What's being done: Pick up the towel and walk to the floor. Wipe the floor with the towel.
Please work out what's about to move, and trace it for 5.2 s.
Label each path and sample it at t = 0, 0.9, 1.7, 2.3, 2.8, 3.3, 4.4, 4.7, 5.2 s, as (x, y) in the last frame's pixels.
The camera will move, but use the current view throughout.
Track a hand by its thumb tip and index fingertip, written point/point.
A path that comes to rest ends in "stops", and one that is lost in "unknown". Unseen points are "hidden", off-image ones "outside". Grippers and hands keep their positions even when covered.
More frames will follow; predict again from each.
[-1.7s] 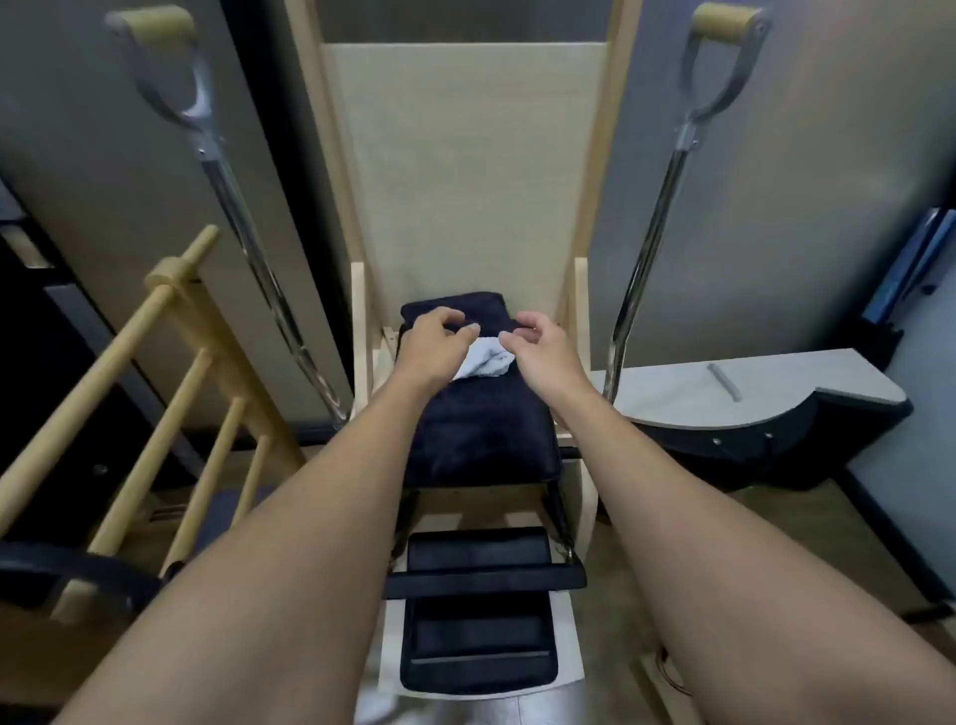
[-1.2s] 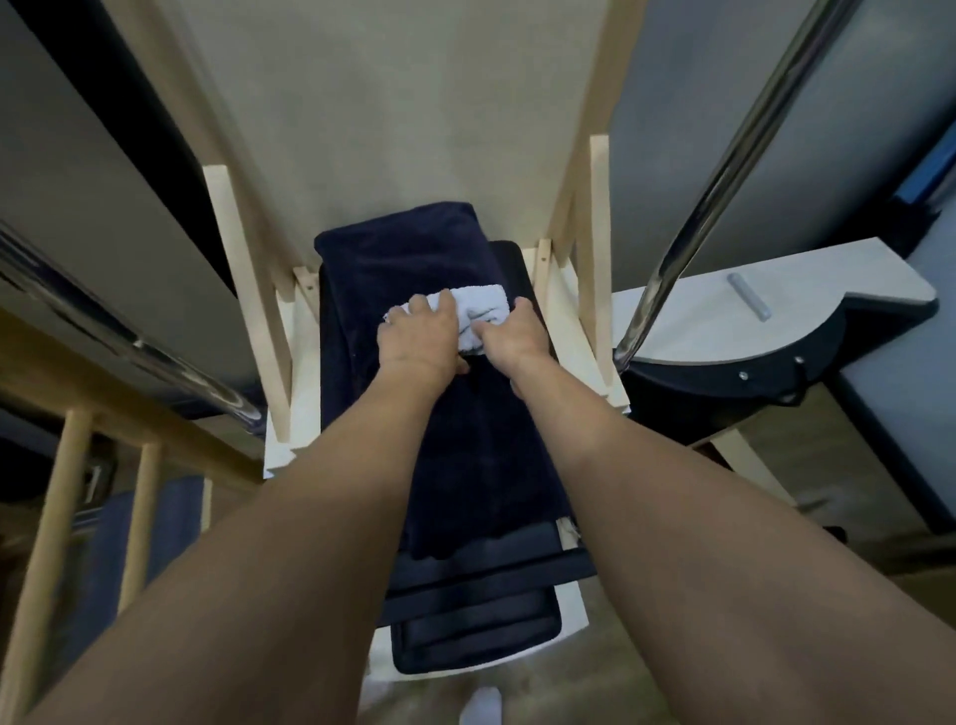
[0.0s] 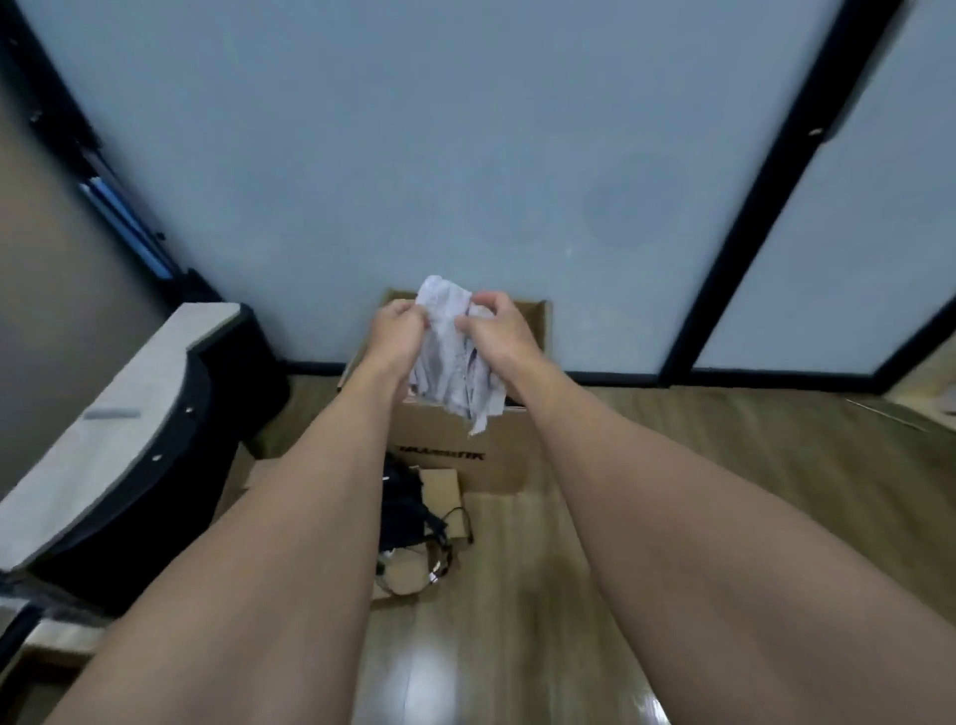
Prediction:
small white towel: (451, 353) (842, 348) (714, 324) (648, 410) (625, 419) (618, 418) (612, 403) (622, 412) (623, 406)
left hand: (423, 324)/(436, 319) (868, 331)/(841, 334) (712, 314)/(715, 312) (646, 401)/(643, 406) (610, 412)/(605, 406) (596, 418)/(589, 413) stops
right hand: (460, 316)/(468, 301) (885, 346)/(877, 334) (709, 326)/(716, 310) (651, 402)/(650, 403) (638, 407)/(637, 401) (608, 426)/(605, 414) (598, 402)/(597, 396) (613, 417)/(607, 407) (611, 405)/(609, 398)

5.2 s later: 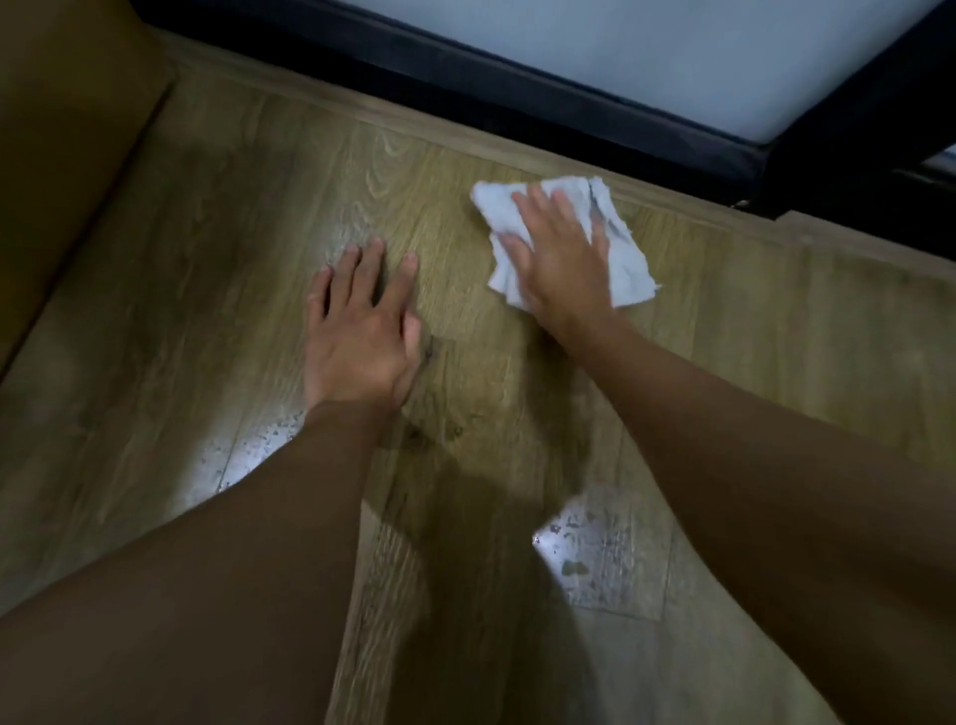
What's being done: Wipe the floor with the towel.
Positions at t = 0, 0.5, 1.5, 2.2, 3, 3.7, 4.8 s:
small white towel: (562, 244) (601, 227) (671, 305) (760, 285) (819, 332) (808, 317) (938, 348)
left hand: (405, 310)/(404, 257) (502, 310)/(490, 258) (597, 357)/(575, 254) (611, 393)/(580, 254) (693, 427)/(714, 303) (729, 452)/(746, 317) (807, 438)/(769, 321)
right hand: (510, 232)/(519, 194) (549, 212)/(562, 172) (624, 304)/(637, 255) (716, 268)/(739, 239) (772, 317)/(786, 279) (770, 320)/(770, 275) (893, 335)/(899, 295)

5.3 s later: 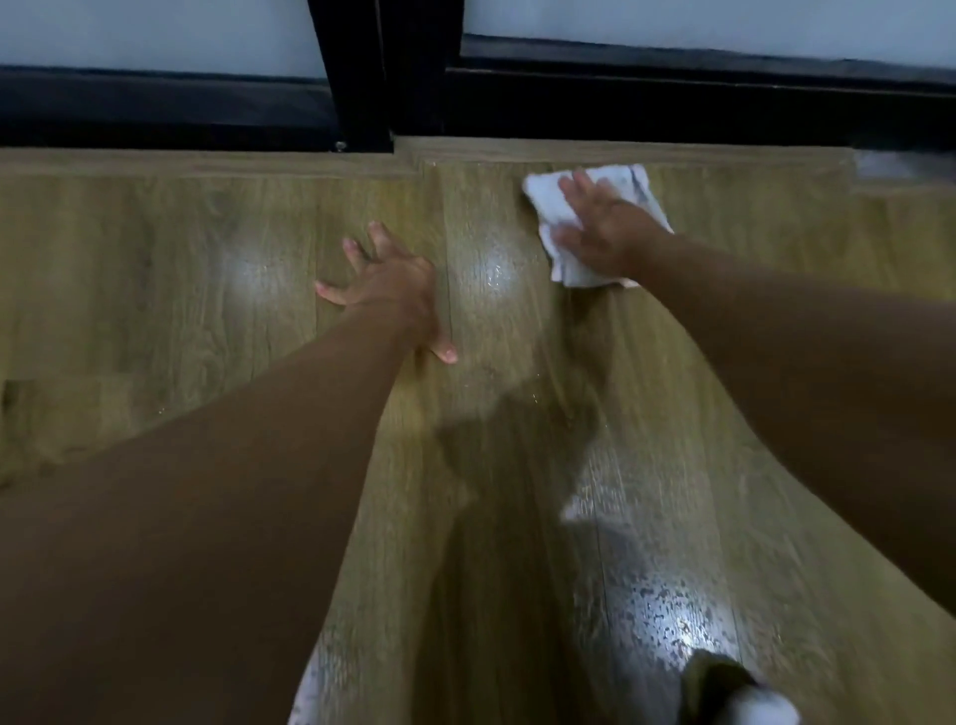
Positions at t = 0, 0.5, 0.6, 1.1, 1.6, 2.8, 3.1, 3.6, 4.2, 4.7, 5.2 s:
small white towel: (597, 224) (600, 214) (591, 238) (662, 262) (734, 271) (783, 266) (800, 223) (852, 221) (895, 285) (927, 297) outside
left hand: (450, 364)/(407, 260) (525, 299)/(499, 258) (550, 309)/(497, 258) (582, 338)/(499, 238) (657, 333)/(610, 269) (726, 336)/(702, 260) (815, 321)/(777, 255) (806, 354)/(771, 256) (783, 361)/(750, 259) (787, 337)/(767, 258) (780, 358)/(756, 267)
right hand: (551, 229)/(569, 181) (548, 221)/(555, 174) (549, 256)/(543, 210) (627, 287)/(615, 240) (694, 279)/(694, 233) (740, 288)/(743, 234) (747, 220)/(773, 180) (802, 213)/(821, 181) (857, 294)/(864, 253) (901, 314)/(906, 268) (910, 269)/(927, 225)

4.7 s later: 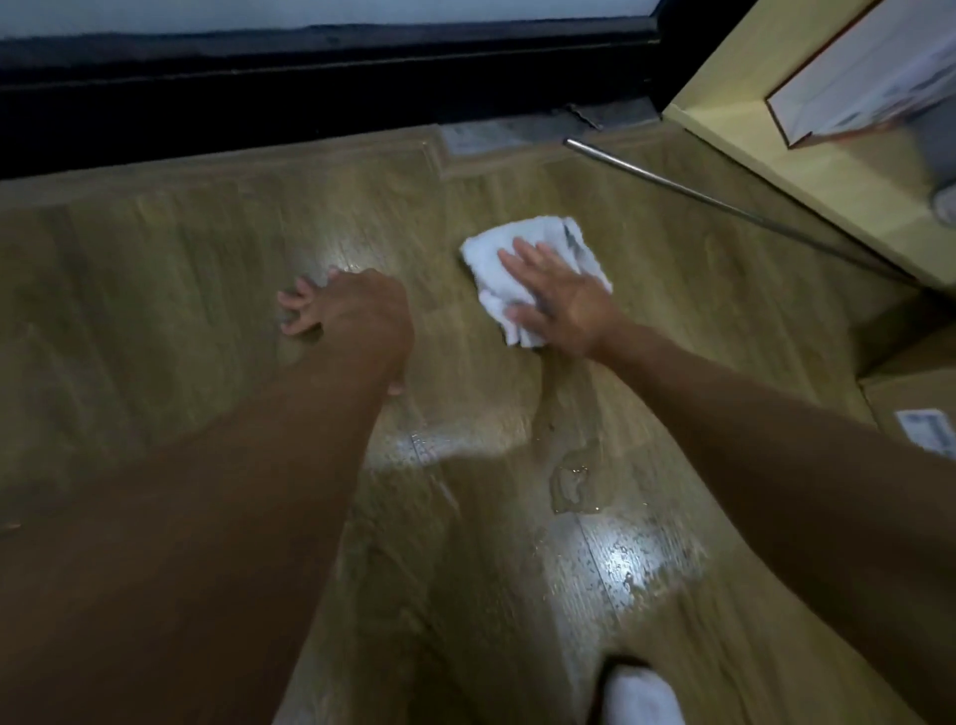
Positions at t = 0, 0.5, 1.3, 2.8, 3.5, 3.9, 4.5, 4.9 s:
small white towel: (535, 278) (565, 233) (638, 256) (798, 274) (787, 365) (697, 330) (599, 369) (502, 383)
left hand: (382, 366)/(355, 273) (378, 392)/(351, 285) (543, 364)/(482, 245) (640, 327)/(628, 237) (636, 357)/(631, 240) (639, 363)/(628, 276) (459, 401)/(456, 384) (381, 485)/(362, 406)
right hand: (513, 303)/(513, 249) (518, 249)/(532, 196) (598, 266)/(612, 221) (761, 261)/(789, 245) (752, 378)/(759, 336) (661, 343)/(667, 303) (571, 398)/(556, 353) (473, 427)/(453, 372)

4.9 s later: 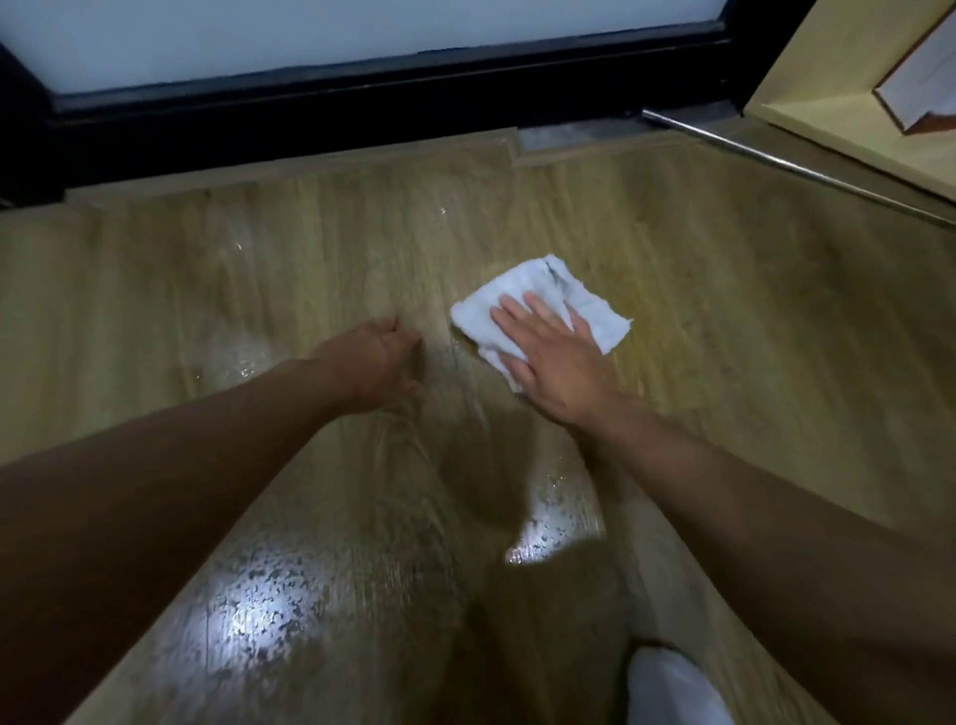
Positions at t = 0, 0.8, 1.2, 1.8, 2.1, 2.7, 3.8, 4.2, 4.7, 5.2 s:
small white towel: (539, 320) (508, 365) (492, 357) (575, 364) (571, 388) (626, 404) (559, 407) (454, 395) (376, 399) (298, 413)
left hand: (422, 387)/(419, 327) (487, 383)/(481, 324) (470, 280)/(468, 283) (538, 391)/(524, 382) (557, 406)/(553, 368) (589, 454)/(617, 412) (529, 484)/(548, 417) (438, 481)/(438, 399) (357, 483)/(349, 419) (278, 481)/(277, 416)
right hand: (508, 354)/(498, 309) (487, 359)/(484, 328) (513, 293)/(504, 287) (666, 403)/(650, 390) (592, 408)/(599, 373) (671, 444)/(667, 406) (598, 429)/(584, 377) (493, 426)/(478, 381) (391, 432)/(394, 377) (313, 460)/(313, 415)

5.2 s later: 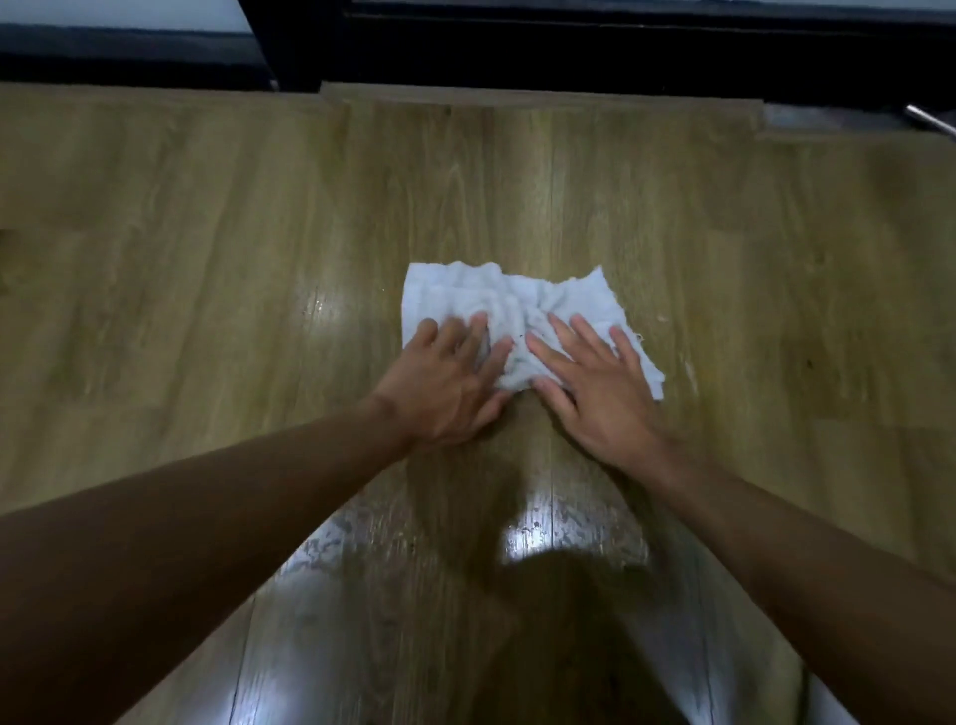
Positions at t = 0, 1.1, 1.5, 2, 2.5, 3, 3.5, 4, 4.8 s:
small white towel: (524, 330) (404, 339) (318, 319) (291, 320) (289, 327) (226, 328) (159, 316) (98, 317) outside
left hand: (500, 388)/(496, 330) (357, 372)/(358, 341) (290, 356)/(285, 318) (277, 362)/(256, 297) (277, 365)/(267, 309) (209, 360)/(206, 305) (145, 348)/(150, 294) (89, 346)/(113, 293) outside
right hand: (536, 376)/(527, 338) (404, 349)/(406, 312) (322, 356)/(318, 317) (296, 354)/(295, 315) (292, 349)/(289, 314) (231, 358)/(234, 320) (166, 342)/(169, 303) (101, 345)/(108, 308) outside

